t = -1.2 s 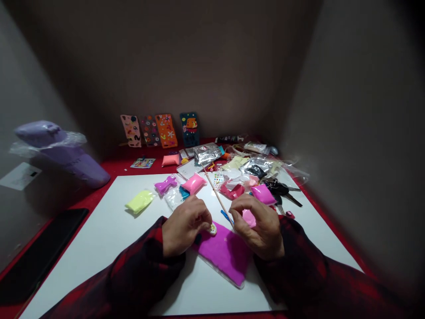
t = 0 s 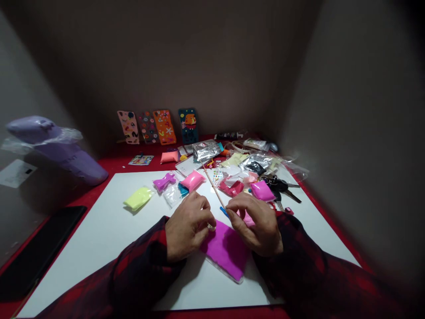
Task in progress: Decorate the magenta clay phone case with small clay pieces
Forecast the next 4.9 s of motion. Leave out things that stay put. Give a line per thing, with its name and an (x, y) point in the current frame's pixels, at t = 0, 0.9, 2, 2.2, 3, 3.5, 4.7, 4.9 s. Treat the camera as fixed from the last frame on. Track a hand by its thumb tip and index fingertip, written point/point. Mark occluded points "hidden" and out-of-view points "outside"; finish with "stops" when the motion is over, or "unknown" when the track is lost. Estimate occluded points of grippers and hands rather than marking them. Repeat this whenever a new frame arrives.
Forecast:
left hand: (207, 223)/(216, 230) (203, 224)/(216, 230) (219, 215)/(220, 222) (219, 214)/(218, 223) (218, 216)/(215, 226) (221, 214)/(215, 217) (213, 210)/(205, 223) (210, 206)/(203, 221)
right hand: (233, 212)/(228, 214) (232, 212)/(228, 214) (227, 214)/(221, 216) (226, 218)/(219, 218) (225, 220)/(220, 223) (229, 213)/(228, 217) (229, 218)/(226, 222) (230, 217)/(226, 222)

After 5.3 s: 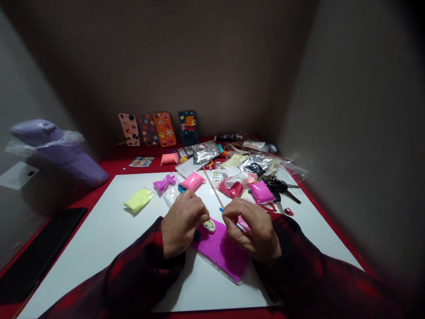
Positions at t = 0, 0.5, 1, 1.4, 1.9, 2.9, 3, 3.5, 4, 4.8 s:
left hand: (207, 213)/(205, 224) (208, 216)/(213, 223) (202, 210)/(209, 218) (216, 217)/(217, 228) (217, 219)/(216, 228) (219, 218)/(217, 228) (217, 217)/(216, 227) (216, 217)/(217, 228) (217, 216)/(215, 225) (211, 216)/(205, 225)
right hand: (228, 217)/(225, 222) (228, 217)/(224, 222) (228, 218)/(225, 222) (226, 219)/(219, 220) (226, 222)/(216, 222) (225, 218)/(223, 222) (225, 219)/(221, 221) (224, 222)/(219, 222) (227, 215)/(226, 218) (227, 217)/(226, 222)

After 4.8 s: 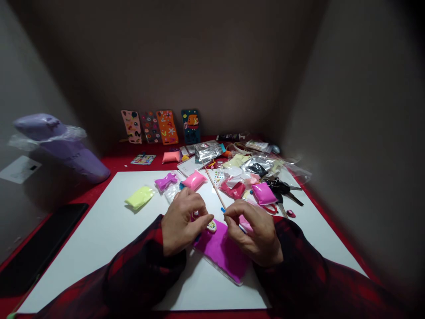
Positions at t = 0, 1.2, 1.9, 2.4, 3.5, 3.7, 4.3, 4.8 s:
left hand: (213, 216)/(207, 224) (211, 212)/(212, 221) (222, 218)/(216, 225) (222, 216)/(217, 224) (211, 209)/(208, 220) (210, 214)/(208, 222) (207, 215)/(213, 221) (218, 216)/(220, 228)
right hand: (229, 217)/(228, 222) (228, 219)/(225, 222) (227, 224)/(218, 225) (228, 223)/(220, 224) (230, 219)/(221, 222) (231, 218)/(222, 222) (231, 219)/(222, 222) (226, 224)/(219, 226)

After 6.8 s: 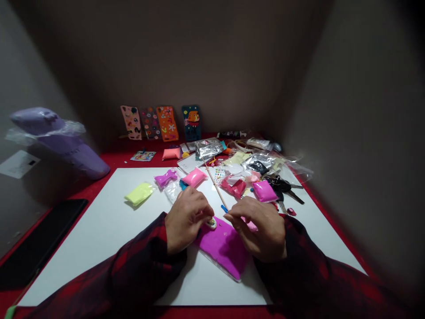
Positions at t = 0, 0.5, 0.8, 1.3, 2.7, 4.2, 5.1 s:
left hand: (213, 214)/(215, 220) (227, 218)/(224, 223) (227, 217)/(226, 220) (208, 200)/(208, 203) (197, 185)/(196, 181) (228, 213)/(221, 216) (225, 208)/(219, 215)
right hand: (231, 215)/(228, 220) (233, 215)/(229, 220) (234, 215)/(229, 221) (250, 189)/(252, 191) (250, 183)/(249, 182) (229, 214)/(222, 215) (228, 215)/(221, 213)

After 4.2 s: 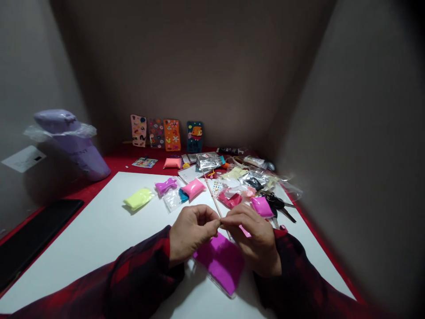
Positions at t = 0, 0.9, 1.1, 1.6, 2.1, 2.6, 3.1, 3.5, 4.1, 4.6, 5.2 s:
tiny clay piece: (221, 222) (220, 220) (221, 219) (219, 219) (219, 221) (211, 204) (209, 214) (209, 224) stops
left hand: (227, 222)/(220, 225) (224, 216)/(217, 223) (225, 216)/(218, 225) (223, 218)/(218, 225) (223, 219)/(217, 225) (213, 204)/(205, 221) (211, 214)/(207, 222) (210, 220)/(208, 230) (208, 224)/(211, 231) (209, 224)/(213, 231) (205, 225)/(208, 229)
right hand: (227, 223)/(221, 223) (226, 224)/(220, 221) (228, 225)/(221, 221) (227, 226)/(220, 222) (232, 218)/(233, 222) stops

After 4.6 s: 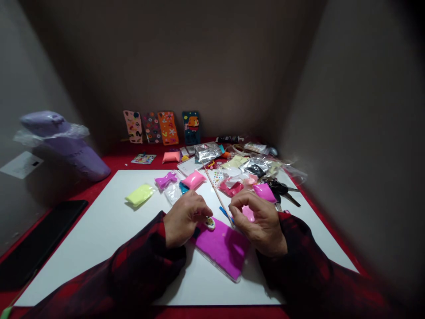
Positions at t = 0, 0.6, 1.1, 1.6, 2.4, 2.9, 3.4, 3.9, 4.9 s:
left hand: (210, 215)/(214, 222) (206, 216)/(209, 220) (206, 210)/(210, 215) (224, 217)/(219, 227) (208, 200)/(205, 215) (209, 217)/(204, 222) (207, 217)/(208, 224) (209, 217)/(213, 225) (198, 218)/(210, 225)
right hand: (235, 208)/(234, 214) (235, 208)/(234, 214) (233, 209)/(233, 214) (228, 222)/(219, 222) (234, 210)/(227, 208) stops

